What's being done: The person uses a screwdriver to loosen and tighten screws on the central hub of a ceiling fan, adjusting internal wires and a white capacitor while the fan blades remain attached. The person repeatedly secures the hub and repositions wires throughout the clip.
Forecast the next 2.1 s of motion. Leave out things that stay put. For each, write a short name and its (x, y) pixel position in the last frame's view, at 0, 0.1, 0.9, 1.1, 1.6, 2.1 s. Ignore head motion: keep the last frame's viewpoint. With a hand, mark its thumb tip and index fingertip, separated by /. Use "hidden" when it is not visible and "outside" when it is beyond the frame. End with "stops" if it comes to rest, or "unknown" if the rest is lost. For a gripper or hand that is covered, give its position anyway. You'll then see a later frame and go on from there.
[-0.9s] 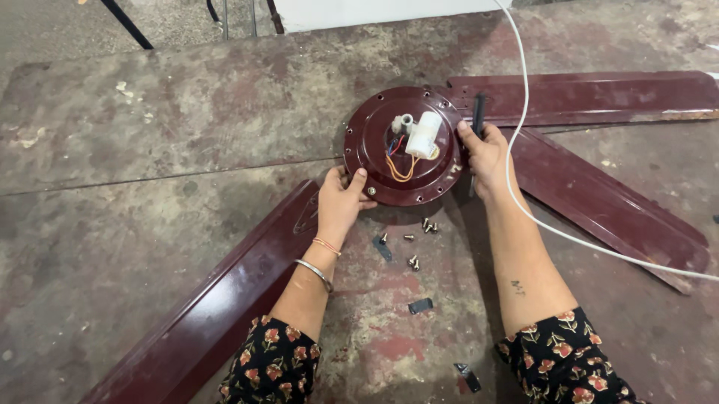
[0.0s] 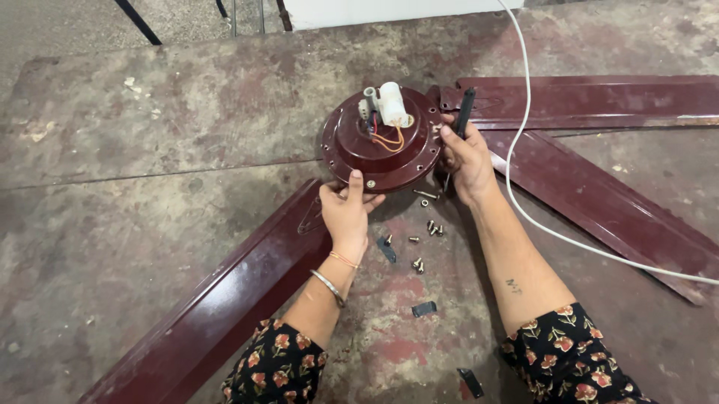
black-handled screwdriver: (461, 128) (457, 131) (454, 149) (455, 150) (457, 156) (460, 157)
left hand: (355, 172)/(348, 181) (358, 174)/(351, 183) (373, 179)/(361, 177) (375, 179)/(361, 176) (378, 186)/(363, 186) (380, 186)/(366, 188)
right hand: (447, 130)/(444, 120) (444, 137)/(444, 127) (445, 154)/(447, 150) (447, 156)/(449, 152) (448, 161)/(450, 156) (450, 161)/(451, 157)

